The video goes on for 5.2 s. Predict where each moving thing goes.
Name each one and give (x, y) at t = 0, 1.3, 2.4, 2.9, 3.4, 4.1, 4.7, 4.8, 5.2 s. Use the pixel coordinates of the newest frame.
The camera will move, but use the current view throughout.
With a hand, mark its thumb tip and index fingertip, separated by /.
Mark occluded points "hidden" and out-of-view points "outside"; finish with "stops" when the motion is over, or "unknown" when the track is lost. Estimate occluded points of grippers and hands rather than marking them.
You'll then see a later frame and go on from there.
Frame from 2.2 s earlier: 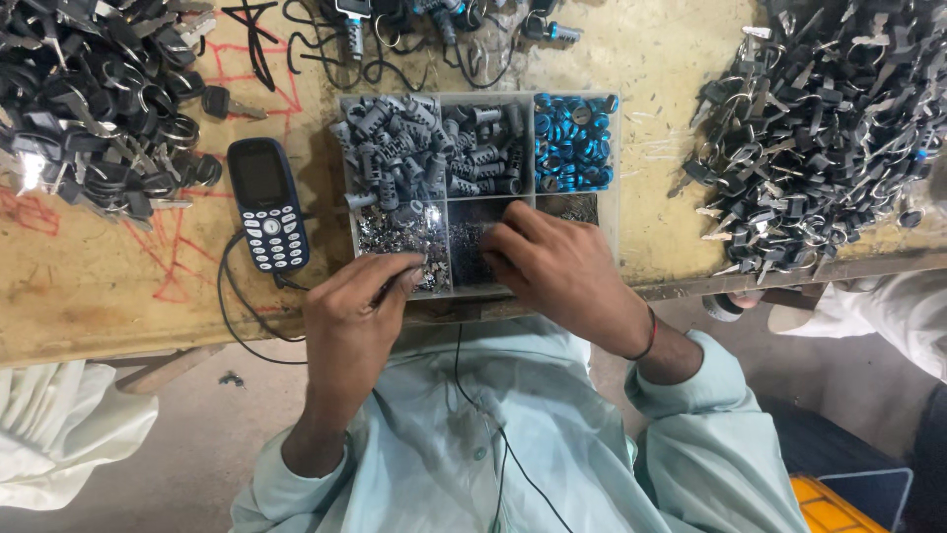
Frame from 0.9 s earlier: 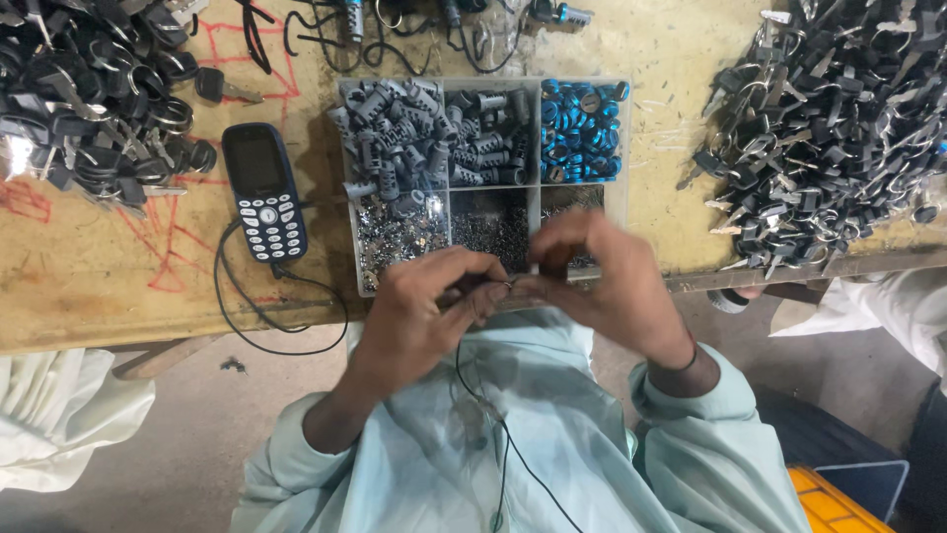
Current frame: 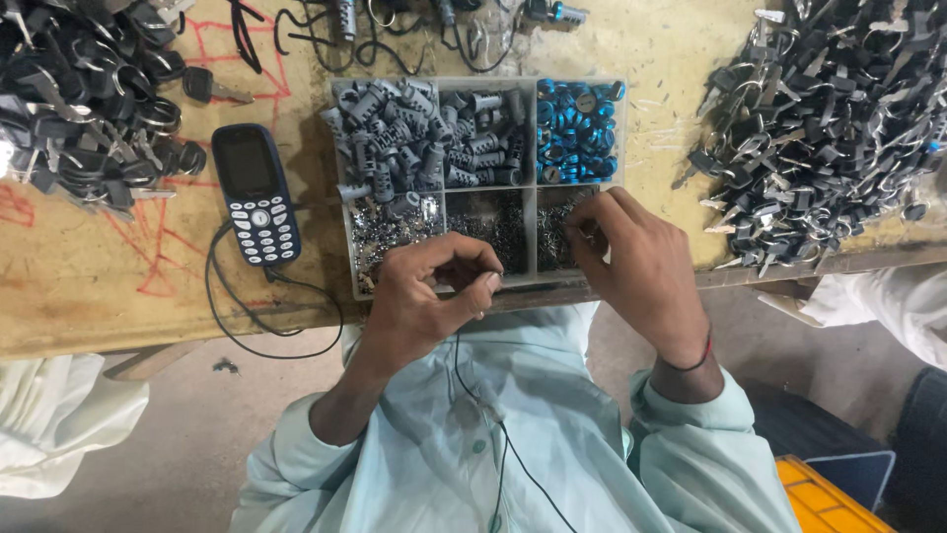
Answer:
blue lock cap: hidden hidden hidden hidden hidden (599, 160) (543, 262) (529, 287) (529, 289)
left hand: (494, 278)/(493, 267) (504, 294)/(507, 282) (490, 290)/(486, 288) (500, 289)/(492, 290) (508, 279)/(504, 255) (508, 277)/(506, 266) (499, 316)/(523, 289) (501, 317)/(516, 294) (520, 320)/(536, 291)
right hand: (579, 239)/(579, 225) (522, 292)/(531, 272) (525, 272)/(502, 254) (543, 286)/(513, 262) (546, 278)/(542, 248) (603, 156)/(607, 113) (552, 284)/(537, 271) (540, 286)/(535, 252) (523, 309)/(520, 262)

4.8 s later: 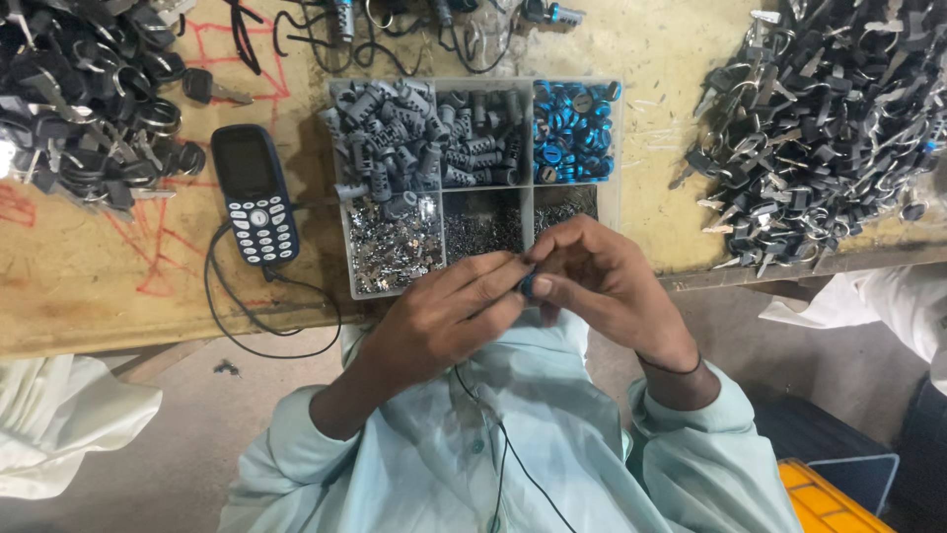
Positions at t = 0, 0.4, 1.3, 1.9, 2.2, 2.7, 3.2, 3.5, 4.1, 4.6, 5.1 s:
blue lock cap: (528, 286) (526, 288) (522, 294) (577, 244) (605, 218) (655, 173) stops
black-headed keys on a ring: hidden hidden (555, 294) (596, 254) (617, 234) (650, 202) stops
left hand: (499, 316)/(514, 292) (519, 318)/(534, 289) (519, 296)/(538, 270) (530, 308)/(536, 280) (454, 265)/(444, 236) (414, 260)/(396, 255) (420, 265)/(407, 254) (465, 268)/(469, 254) (508, 294)/(510, 275) (495, 288)/(493, 276) (491, 284)/(491, 274)
right hand: (539, 284)/(534, 250) (521, 307)/(519, 261) (582, 295)/(589, 278) (549, 326)/(536, 256) (680, 200)/(726, 142) (483, 247)/(488, 237) (493, 246)/(491, 229) (510, 264)/(511, 255) (527, 292)/(520, 288) (512, 280)/(511, 254) (577, 247)/(578, 229)

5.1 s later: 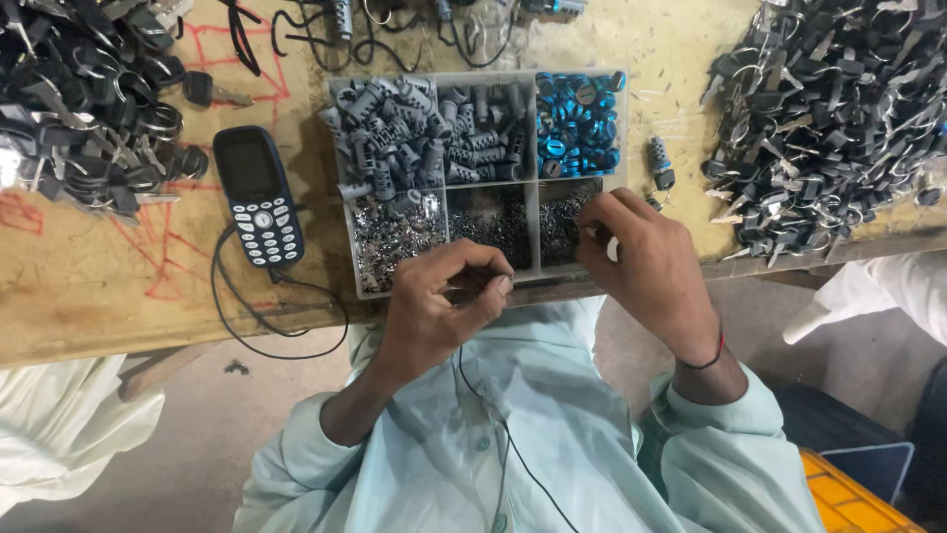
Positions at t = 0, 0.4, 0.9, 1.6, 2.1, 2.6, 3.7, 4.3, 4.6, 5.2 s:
grey lock cylinder: hidden hidden hidden hidden hidden hidden (565, 254) (538, 267) (550, 262) (534, 285)
left hand: (502, 283)/(501, 272) (524, 276)/(524, 266) (544, 273)/(553, 265) (576, 261)/(580, 255) (587, 251)/(590, 244) (592, 252)/(594, 245) (529, 293)/(530, 283) (526, 283)/(516, 281) (548, 282)/(539, 253) (529, 298)/(528, 284)
right hand: (587, 242)/(587, 225) (567, 268)/(571, 258) (575, 274)/(573, 266) (593, 270)/(597, 258) (604, 254)/(619, 229) (609, 259)/(608, 242) (563, 269)/(560, 211) (562, 274)/(542, 255) (559, 270)/(559, 229) (559, 86)/(573, 77)

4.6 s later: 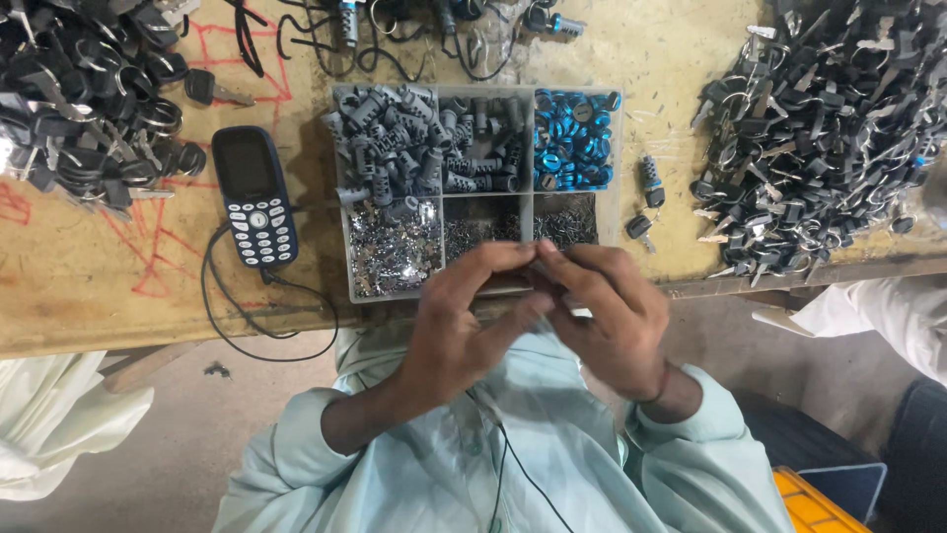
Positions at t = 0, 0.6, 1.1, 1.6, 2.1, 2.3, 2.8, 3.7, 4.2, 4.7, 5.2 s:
grey lock cylinder: (648, 169) (648, 169) (648, 169) (648, 169) (648, 169) (648, 169) (648, 169) (522, 225) (516, 236) (513, 279) hidden
blue lock cap: (653, 184) (653, 184) (653, 184) (653, 184) (653, 184) (653, 184) (653, 184) (528, 239) (523, 245) (519, 284) hidden
black-headed keys on a ring: (647, 212) (647, 212) (647, 212) (647, 212) (647, 212) (647, 212) (647, 212) (542, 272) (530, 268) (534, 305) hidden
grey lock cylinder: (539, 275) (522, 297) (523, 284) (536, 269) (538, 276) (537, 282) (533, 298) (522, 299) (516, 300) hidden hidden
blue lock cap: hidden hidden (617, 172) (559, 269) (550, 276) (540, 286) (547, 300) (534, 297) (528, 296) hidden hidden
left hand: (537, 295)/(528, 266) (517, 310)/(517, 296) (518, 301)/(518, 289) (504, 307)/(531, 281) (521, 314)/(535, 291) (522, 316)/(537, 288) (532, 305)/(551, 277) (524, 304)/(526, 280) (516, 308)/(520, 283) (526, 336)/(520, 314) (423, 274)/(410, 261)
right hand: (548, 283)/(549, 244) (554, 105)/(567, 97) (609, 177)/(605, 166) (563, 285)/(561, 256) (562, 285)/(552, 268) (552, 294)/(551, 263) (634, 282)/(628, 230) (557, 303)/(579, 277) (518, 339)/(560, 259) (517, 356)/(551, 284) (568, 256)/(578, 227)

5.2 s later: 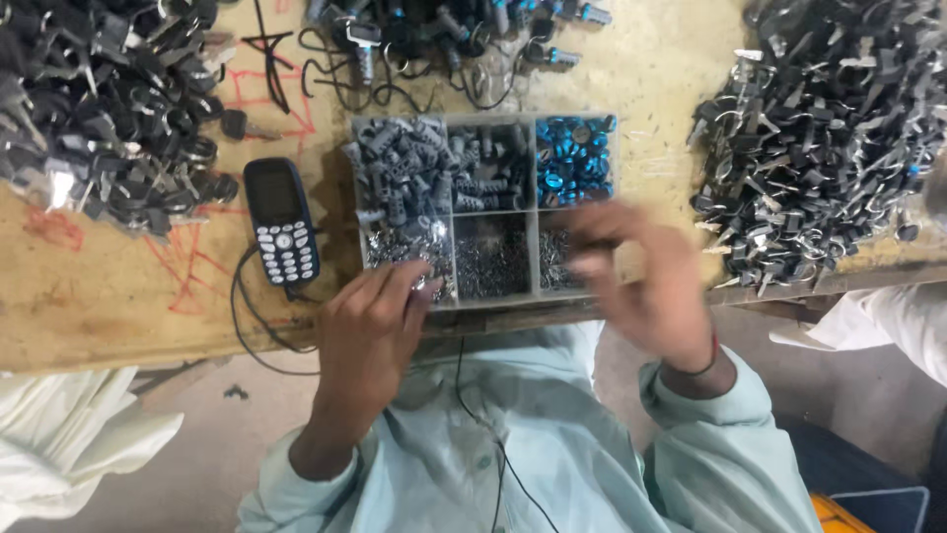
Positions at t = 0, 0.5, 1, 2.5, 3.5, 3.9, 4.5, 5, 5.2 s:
left hand: (439, 289)/(426, 278) (421, 287)/(413, 283) (478, 292)/(477, 278) (502, 300)/(502, 294) (525, 295)/(529, 284) (540, 301)/(540, 292) (494, 314)/(500, 310) (492, 296)/(494, 292) (491, 295)/(495, 295)
right hand: (575, 267)/(583, 240) (513, 283)/(513, 273) (516, 277)/(513, 274) (571, 266)/(578, 253) (551, 290)/(553, 283) (563, 296)/(564, 290) (536, 239)/(536, 227) (525, 272)/(512, 246) (522, 292)/(513, 254)

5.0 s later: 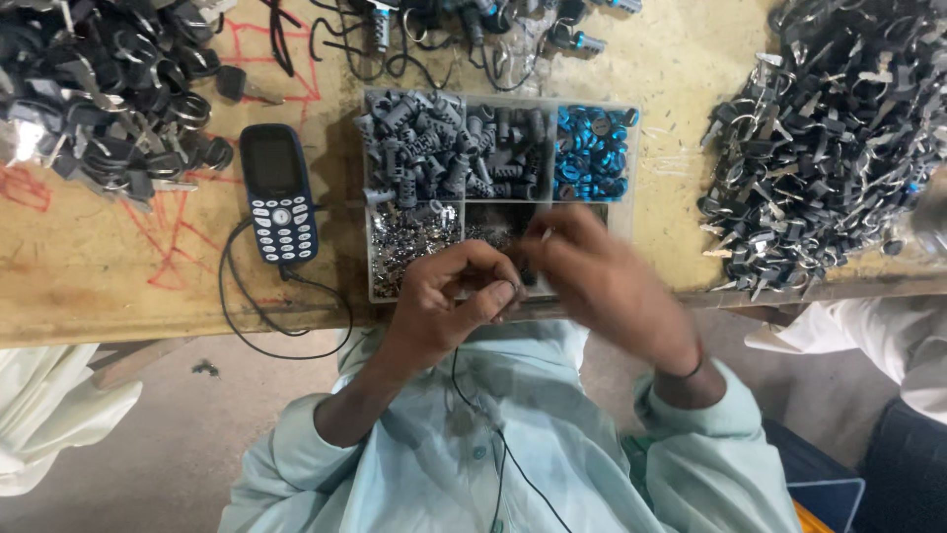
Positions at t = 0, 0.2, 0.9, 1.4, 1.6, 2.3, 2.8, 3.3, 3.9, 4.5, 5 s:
grey lock cylinder: hidden (539, 268) (547, 286) (517, 284) (525, 276) (543, 293) hidden hidden hidden (659, 191) (656, 187)
blue lock cap: hidden hidden hidden hidden (614, 205) (554, 298) (554, 306) (530, 277) (602, 239) (667, 204) (667, 199)
black-headed keys on a ring: hidden hidden hidden hidden hidden hidden hidden (799, 108) (550, 309) (676, 225) (672, 225)
left hand: (504, 290)/(506, 285) (507, 290)/(510, 289) (544, 311)/(529, 282) (510, 282)/(516, 273) (516, 286)/(518, 277) (526, 327)/(537, 309) (532, 311)/(545, 287) (519, 288)/(530, 263) (504, 317)/(532, 291) (437, 276)/(429, 260) (435, 276)/(425, 270)
right hand: (540, 267)/(531, 240) (534, 287)/(531, 248) (553, 300)/(548, 259) (611, 160)/(614, 159) (631, 200)/(635, 172) (564, 303)/(549, 287) (585, 321)/(562, 282) (783, 126)/(802, 135) (572, 315)/(550, 260) (659, 225)/(675, 199) (499, 269)/(501, 246)

